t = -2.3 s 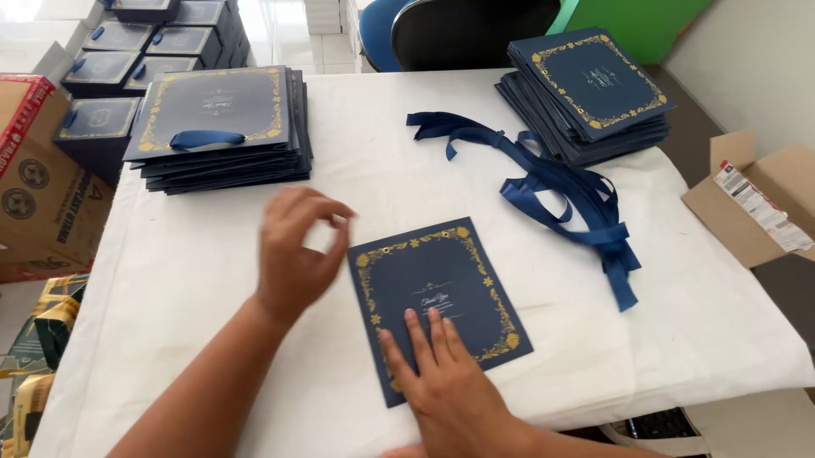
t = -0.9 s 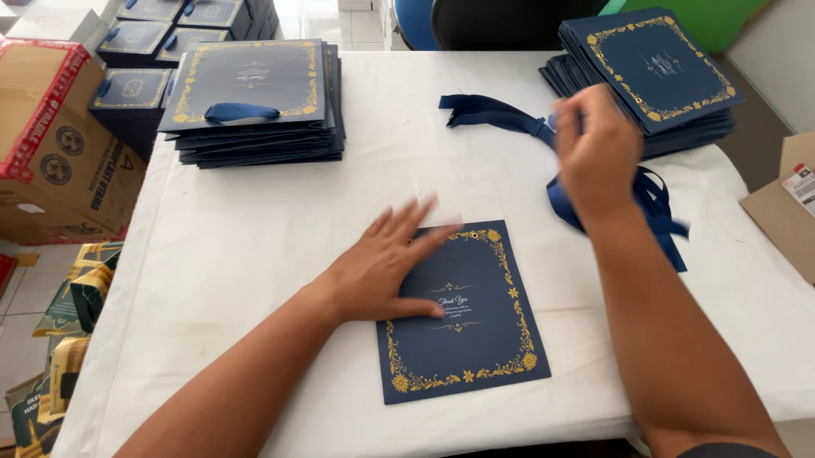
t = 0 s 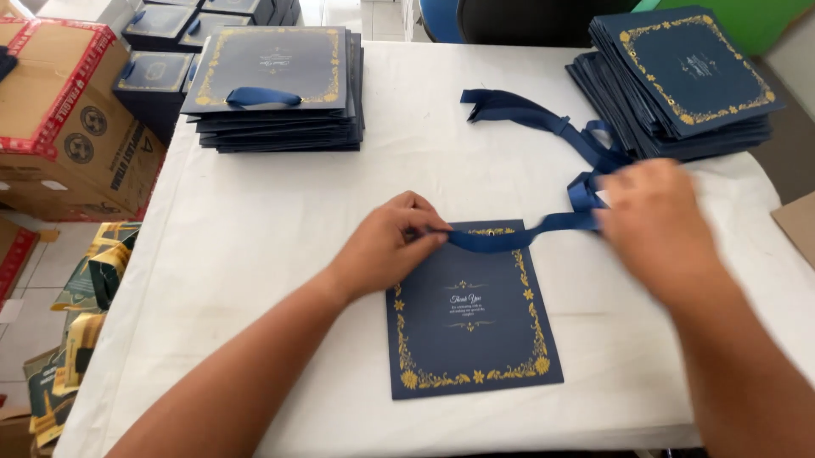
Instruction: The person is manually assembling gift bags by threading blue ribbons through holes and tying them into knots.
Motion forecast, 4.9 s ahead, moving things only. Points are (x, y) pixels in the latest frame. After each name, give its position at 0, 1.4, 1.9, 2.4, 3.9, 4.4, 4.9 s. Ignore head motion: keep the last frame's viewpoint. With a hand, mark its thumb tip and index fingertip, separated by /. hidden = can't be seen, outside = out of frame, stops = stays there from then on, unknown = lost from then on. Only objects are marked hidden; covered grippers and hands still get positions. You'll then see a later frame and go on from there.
navy gift bag with gold floral border: (470, 309) (470, 309) (470, 309) (470, 309) (474, 308) (470, 333) (439, 306)
blue satin ribbon: (541, 226) (561, 227) (568, 235) (564, 236) (499, 209) (578, 241) (567, 237)
left hand: (445, 235)/(453, 237) (446, 230)/(449, 225) (450, 229)/(452, 223) (443, 232)/(452, 226) (462, 237)/(463, 194) (468, 272)/(458, 238) (423, 224)/(411, 222)
right hand: (600, 210)/(607, 196) (457, 231)/(458, 233) (458, 232)/(458, 233) (462, 230)/(456, 233) (486, 207)/(489, 206) (468, 239)/(474, 245) (459, 236)/(464, 241)

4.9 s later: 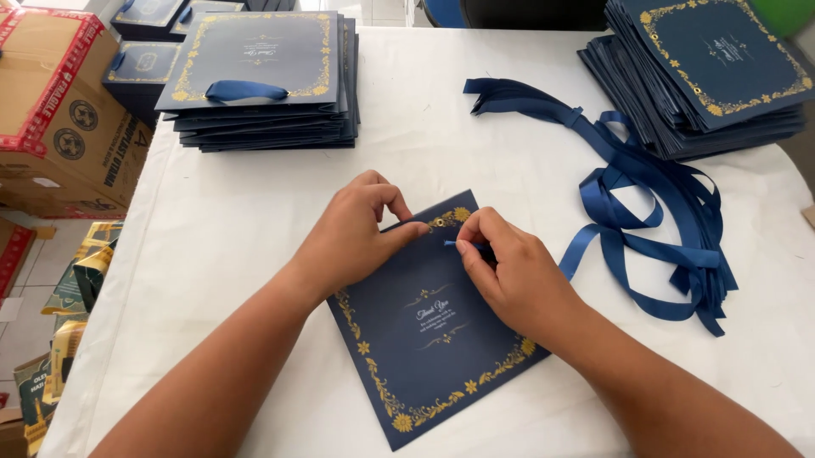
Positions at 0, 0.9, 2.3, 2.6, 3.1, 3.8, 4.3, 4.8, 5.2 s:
navy gift bag with gold floral border: (437, 318) (445, 345) (433, 351) (435, 350) (440, 352) (446, 351) (461, 348) stops
blue satin ribbon: (579, 244) (573, 249) (549, 282) (477, 254) (430, 199) (371, 183) (432, 198) (407, 250) (456, 257)
left hand: (420, 229)/(406, 227) (424, 251)/(454, 257) (384, 193)/(390, 166) (396, 193)/(409, 178) (457, 256)/(449, 238) (336, 133)/(313, 68) (397, 194)/(430, 149) (354, 153)/(396, 134) (467, 288)/(499, 199)
right hand: (459, 242)/(464, 247) (455, 249)/(463, 254) (437, 280)/(439, 255) (492, 211)/(493, 210) (464, 236)/(439, 210) (456, 240)/(432, 229) (495, 233)/(448, 217) (467, 320)/(478, 321) (471, 229)/(466, 225)

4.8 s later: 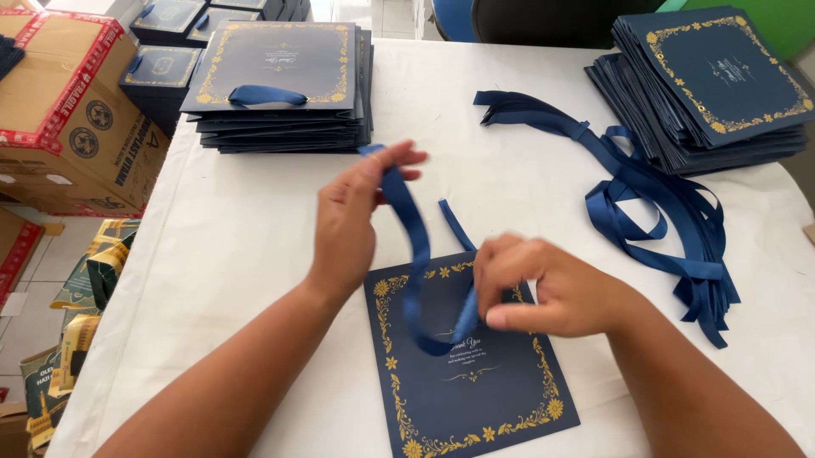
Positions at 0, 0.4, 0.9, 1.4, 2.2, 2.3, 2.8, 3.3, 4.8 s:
blue satin ribbon: (418, 254) (466, 262) (474, 245) (478, 239) (485, 242) (481, 241) (486, 244) (466, 237) (469, 240)
left hand: (370, 160)/(409, 143) (478, 291)/(509, 207) (468, 235)/(465, 235) (465, 223)/(464, 210) (462, 241)/(462, 227) (462, 247)/(461, 218) (456, 233)/(458, 229) (456, 251)/(463, 247) (431, 240)/(431, 250)
right hand: (474, 324)/(484, 326) (479, 237)/(474, 233) (484, 237)/(481, 235) (478, 231)/(481, 232) (476, 228)/(467, 235) (479, 231)/(468, 240) (474, 239)/(474, 231) (476, 243)/(467, 245) (468, 247)/(469, 247)

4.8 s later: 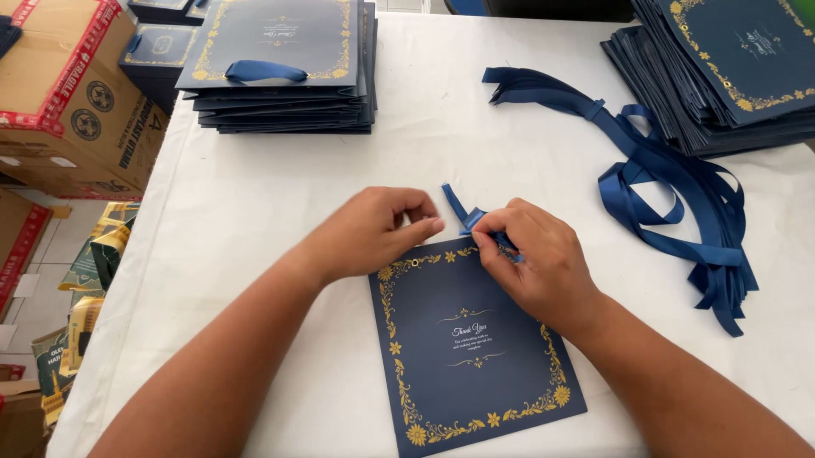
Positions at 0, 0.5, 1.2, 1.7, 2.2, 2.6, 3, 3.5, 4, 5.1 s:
navy gift bag with gold floral border: (472, 338) (482, 334) (505, 321) (512, 324) (503, 315) (478, 355) (479, 355) (477, 350) (447, 353) (443, 352)
blue satin ribbon: (476, 223) (509, 213) (543, 219) (542, 221) (551, 222) (435, 279) (468, 283) (466, 280) (449, 264) (444, 262)
left hand: (437, 223)/(436, 233) (419, 255)/(415, 253) (451, 251)/(444, 262) (451, 255)/(448, 265) (439, 260)/(446, 256) (361, 159)/(369, 152) (398, 193)/(372, 215) (427, 224)/(413, 233) (418, 193)/(412, 168) (408, 264)/(406, 265)
right hand: (475, 230)/(476, 230) (464, 256)/(465, 257) (460, 264)/(470, 270) (460, 266)/(469, 271) (457, 261)/(463, 264) (425, 315)/(429, 250) (499, 195)/(504, 193) (478, 216)/(492, 227) (493, 202)/(501, 203) (472, 244)/(463, 229)

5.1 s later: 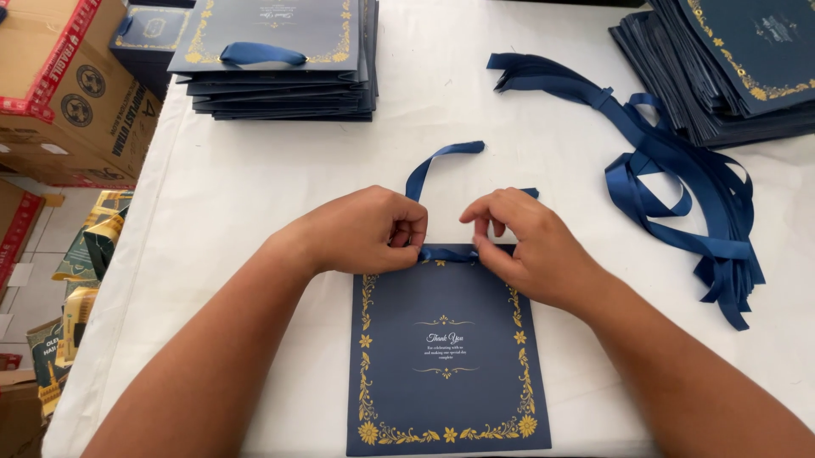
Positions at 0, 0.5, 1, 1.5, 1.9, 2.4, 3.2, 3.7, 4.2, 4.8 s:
navy gift bag with gold floral border: (446, 346) (446, 346) (445, 346) (446, 345) (458, 351) (458, 350) (467, 353) stops
blue satin ribbon: (448, 254) (447, 261) (445, 253) (442, 261) (447, 260) (446, 263) (468, 256) (458, 259) (452, 262) (462, 192)
left hand: (411, 256)/(409, 258) (423, 265)/(427, 259) (422, 247)/(417, 256) (415, 218)/(382, 233) (407, 214)/(395, 225) (438, 178)/(423, 154) (476, 292)/(471, 245) (452, 200)/(446, 160) (412, 136)/(420, 143) (449, 152)/(459, 155)
right hand: (477, 236)/(467, 221) (473, 250)/(457, 234) (475, 255)/(466, 249) (474, 229)/(493, 231) (472, 210)/(477, 213) (448, 194)/(483, 202) (488, 191)/(493, 204) (476, 173)/(488, 201) (469, 167)/(472, 162) (467, 148)/(469, 162)

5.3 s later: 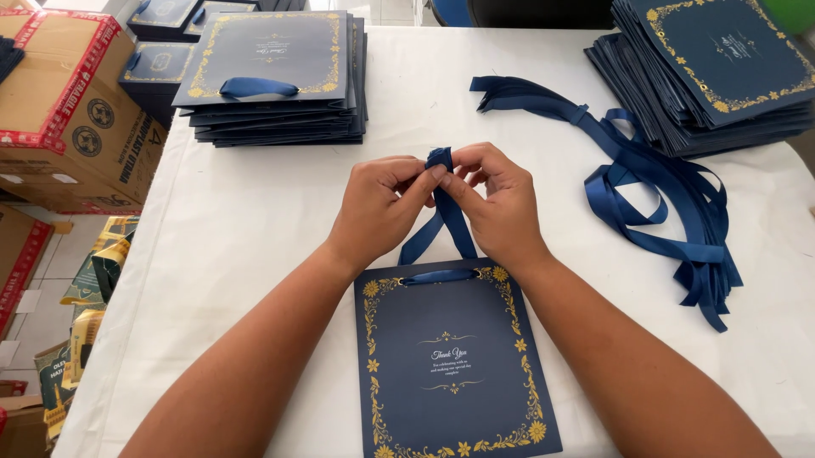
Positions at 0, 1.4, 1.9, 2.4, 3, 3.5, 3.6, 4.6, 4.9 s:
navy gift bag with gold floral border: (453, 361) (453, 361) (453, 361) (433, 333) (446, 276) (449, 278) (448, 277) (410, 293) (411, 292)
blue satin ribbon: (442, 210) (430, 221) (430, 205) (426, 193) (428, 172) (438, 186) (440, 183) (429, 186) (432, 184)
left hand: (432, 167)/(446, 176) (435, 163)/(444, 159) (402, 138)/(415, 135) (380, 130)/(393, 126) (402, 141)/(409, 138) (430, 174)/(411, 122) (421, 180)/(408, 120) (421, 188)/(428, 103) (421, 184)/(432, 104)
right hand: (436, 171)/(441, 164) (420, 206)/(420, 200) (420, 215)/(430, 198) (427, 202)/(433, 183) (466, 166)/(446, 186) (446, 174)/(455, 191) (444, 173)/(453, 190) (440, 190)/(439, 197) (439, 189)/(440, 197)

